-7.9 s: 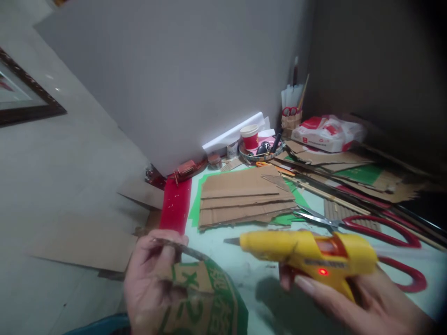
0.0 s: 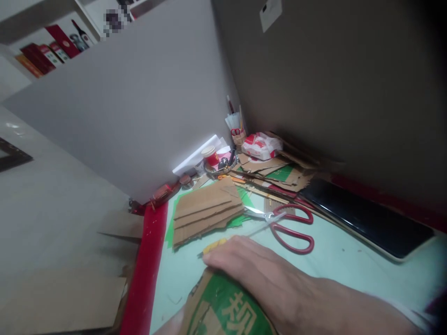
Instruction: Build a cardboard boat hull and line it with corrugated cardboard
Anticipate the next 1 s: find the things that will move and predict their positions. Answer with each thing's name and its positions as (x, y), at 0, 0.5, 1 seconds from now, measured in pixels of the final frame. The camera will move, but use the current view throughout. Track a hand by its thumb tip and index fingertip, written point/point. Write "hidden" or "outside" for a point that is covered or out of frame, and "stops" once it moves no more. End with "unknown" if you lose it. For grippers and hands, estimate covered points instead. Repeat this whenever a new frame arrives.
cardboard boat hull with green print: (223, 307) (226, 267) (231, 270)
right hand: outside/(208, 266) (236, 264)/(222, 234) (250, 257)/(221, 230)

